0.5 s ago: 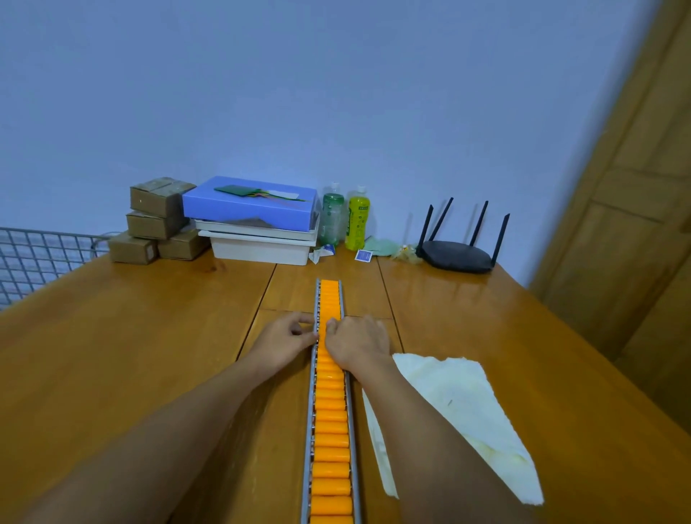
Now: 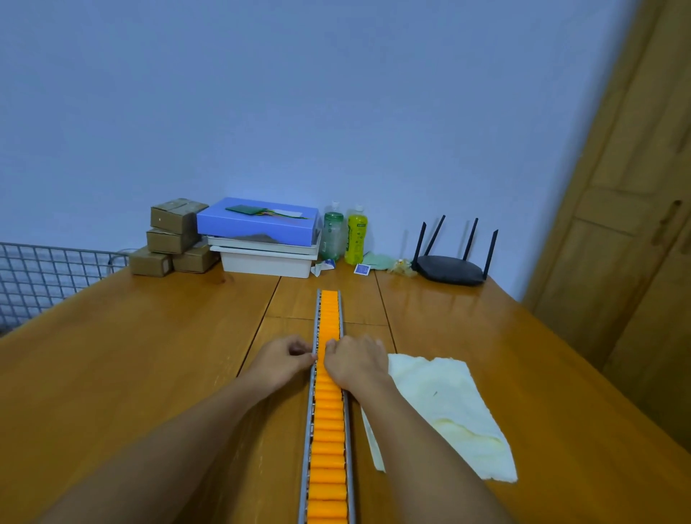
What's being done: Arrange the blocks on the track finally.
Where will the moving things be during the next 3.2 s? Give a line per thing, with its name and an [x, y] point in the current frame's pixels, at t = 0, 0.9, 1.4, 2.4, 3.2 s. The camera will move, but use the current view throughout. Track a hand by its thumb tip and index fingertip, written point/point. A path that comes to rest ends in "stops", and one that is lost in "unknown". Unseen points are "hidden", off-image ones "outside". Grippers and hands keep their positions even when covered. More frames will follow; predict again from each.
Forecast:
left hand: [314, 355]/[314, 354] [312, 396]/[308, 409] [310, 430]/[303, 447] outside outside
right hand: [333, 335]/[340, 356] [339, 380]/[347, 394] [340, 411]/[352, 427] outside outside

